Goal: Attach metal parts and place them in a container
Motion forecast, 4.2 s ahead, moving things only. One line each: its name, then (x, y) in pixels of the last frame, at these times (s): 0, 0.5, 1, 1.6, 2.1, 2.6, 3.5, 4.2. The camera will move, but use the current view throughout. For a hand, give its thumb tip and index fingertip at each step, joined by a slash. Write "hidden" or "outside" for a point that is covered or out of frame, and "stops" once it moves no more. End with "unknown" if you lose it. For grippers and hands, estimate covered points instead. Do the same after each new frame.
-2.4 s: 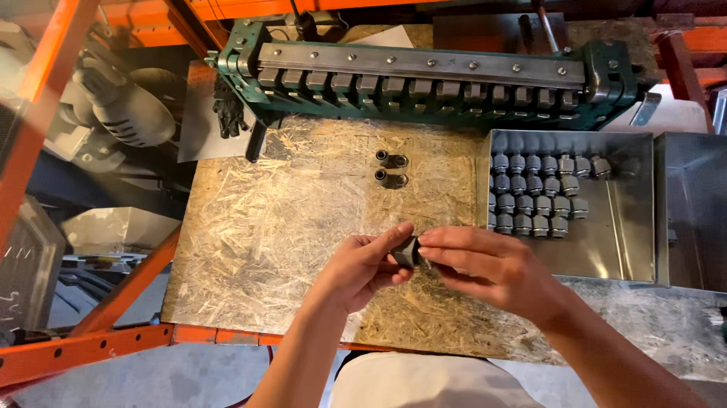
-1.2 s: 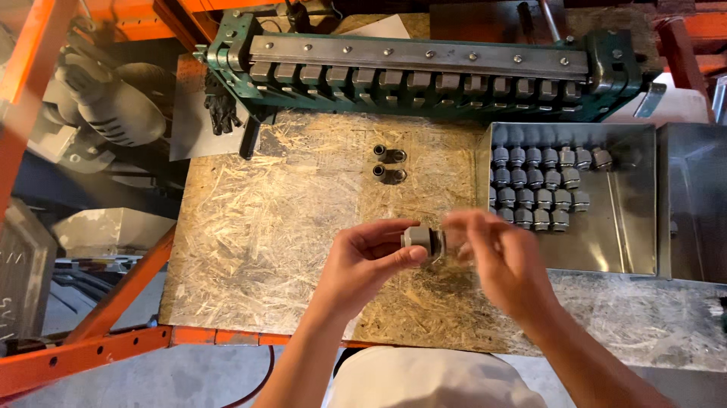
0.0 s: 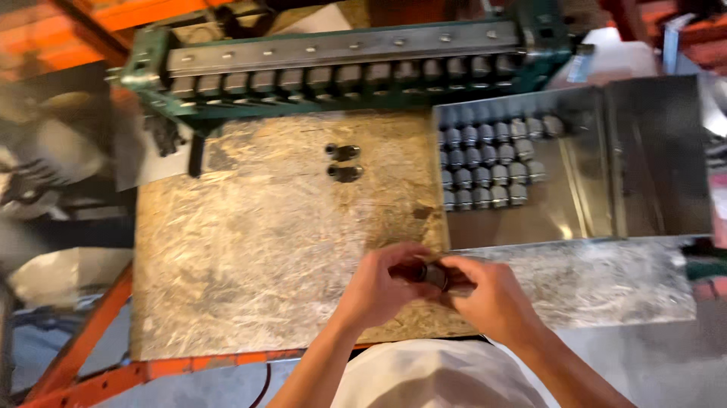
hexagonal metal fitting: (432, 274) (522, 259) (530, 200) (533, 189) stops
hexagonal metal fitting: (334, 172) (334, 172) (334, 172) (334, 172) (317, 177) (303, 200) (332, 228) (332, 230)
thin metal locknut: (444, 278) (535, 264) hidden hidden hidden hidden hidden hidden
thin metal locknut: (354, 172) (354, 172) (354, 172) (354, 172) (358, 177) (332, 190) (346, 227) (351, 225)
left hand: (436, 289)/(431, 254) (528, 256)/(509, 244) (469, 259)/(463, 259) (335, 192)/(322, 184) (329, 184)/(319, 177) (307, 197)/(309, 194) (343, 236)/(338, 215) (343, 240)/(336, 213)
right hand: (427, 299)/(432, 269) (506, 268)/(512, 243) (528, 195)/(545, 193) (433, 172)/(425, 163) (360, 185)/(361, 166) (329, 201)/(337, 192) (338, 238)/(343, 233) (358, 244)/(348, 203)

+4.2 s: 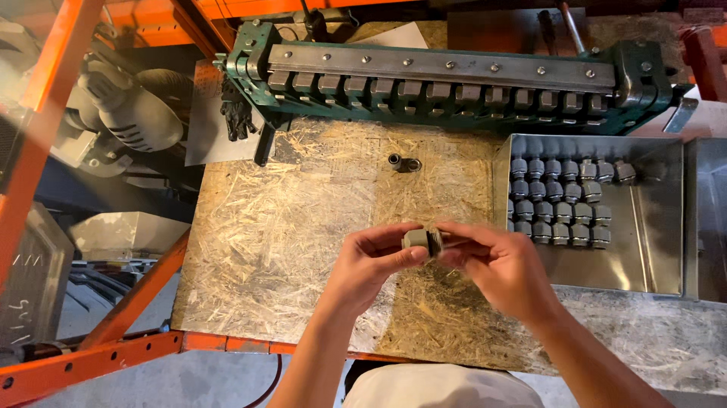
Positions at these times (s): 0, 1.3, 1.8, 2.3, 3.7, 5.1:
hexagonal metal fitting: (417, 243) (416, 248) (413, 245) (438, 256) (617, 236) (617, 236)
hexagonal metal fitting: (395, 161) (395, 161) (395, 161) (395, 161) (395, 161) (417, 229)
thin metal locknut: (437, 241) (436, 248) (430, 244) (460, 255) hidden hidden
thin metal locknut: (415, 164) (415, 164) (415, 164) (415, 164) (415, 164) (433, 230)
left hand: (427, 254)/(418, 226) (423, 262)/(417, 231) (415, 259)/(415, 230) (446, 264)/(447, 237) (392, 198)/(386, 191) (419, 234)/(420, 220)
right hand: (442, 261)/(437, 219) (464, 237)/(450, 296) (463, 243)/(464, 189) (478, 290)/(474, 224) (485, 203)/(481, 190) (442, 249)/(438, 225)

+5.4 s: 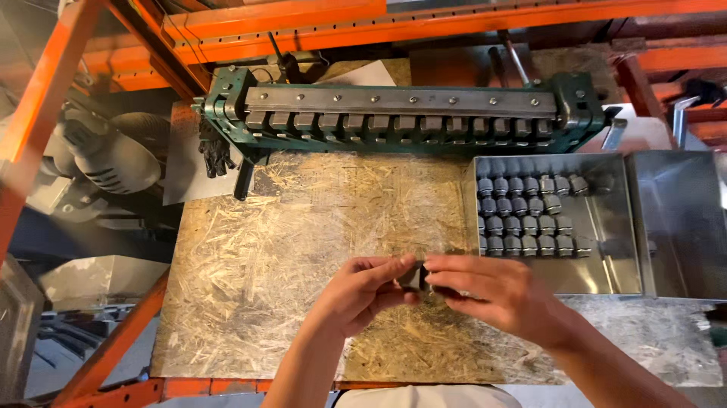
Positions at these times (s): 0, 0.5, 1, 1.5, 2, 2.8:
hexagonal metal fitting: (411, 275) (425, 280) (423, 272) (436, 281) (482, 307) hidden
thin metal locknut: (428, 277) (445, 281) (446, 273) (457, 283) (502, 309) hidden
left hand: (409, 261)/(420, 272) (429, 298)/(427, 266) (426, 292)/(426, 257) (439, 302)/(438, 266) (494, 326)/(490, 296) (519, 341)/(519, 341)
right hand: (444, 303)/(429, 279) (458, 263)/(451, 281) (478, 278)/(458, 241) (459, 315)/(463, 250) (498, 318)/(481, 286) (587, 249)/(586, 242)

